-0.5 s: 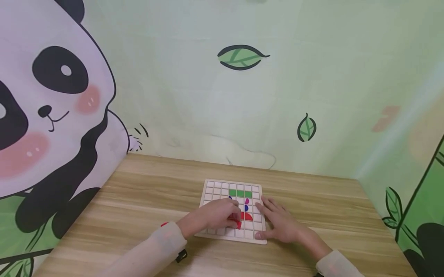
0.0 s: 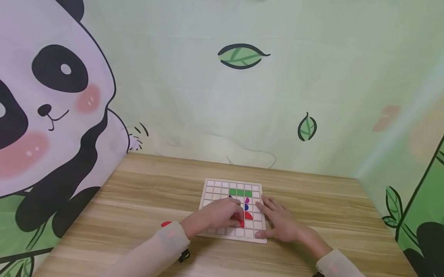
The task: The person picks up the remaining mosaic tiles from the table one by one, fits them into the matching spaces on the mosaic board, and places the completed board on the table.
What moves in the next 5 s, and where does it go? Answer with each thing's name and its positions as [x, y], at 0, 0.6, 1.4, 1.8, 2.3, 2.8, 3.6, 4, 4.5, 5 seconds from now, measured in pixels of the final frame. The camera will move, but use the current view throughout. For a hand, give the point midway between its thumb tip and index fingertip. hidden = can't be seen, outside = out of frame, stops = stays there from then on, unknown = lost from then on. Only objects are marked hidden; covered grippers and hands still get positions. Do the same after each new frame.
red quarter-circle tile: [166, 224] [166, 224] [166, 224] [168, 225] [172, 224] [173, 222] [197, 214] [220, 210] [235, 215] [250, 218]
left hand: [236, 217] [213, 205] [176, 207] [170, 216] [171, 215] [176, 217] [197, 209] [217, 205] [239, 212] [242, 214]

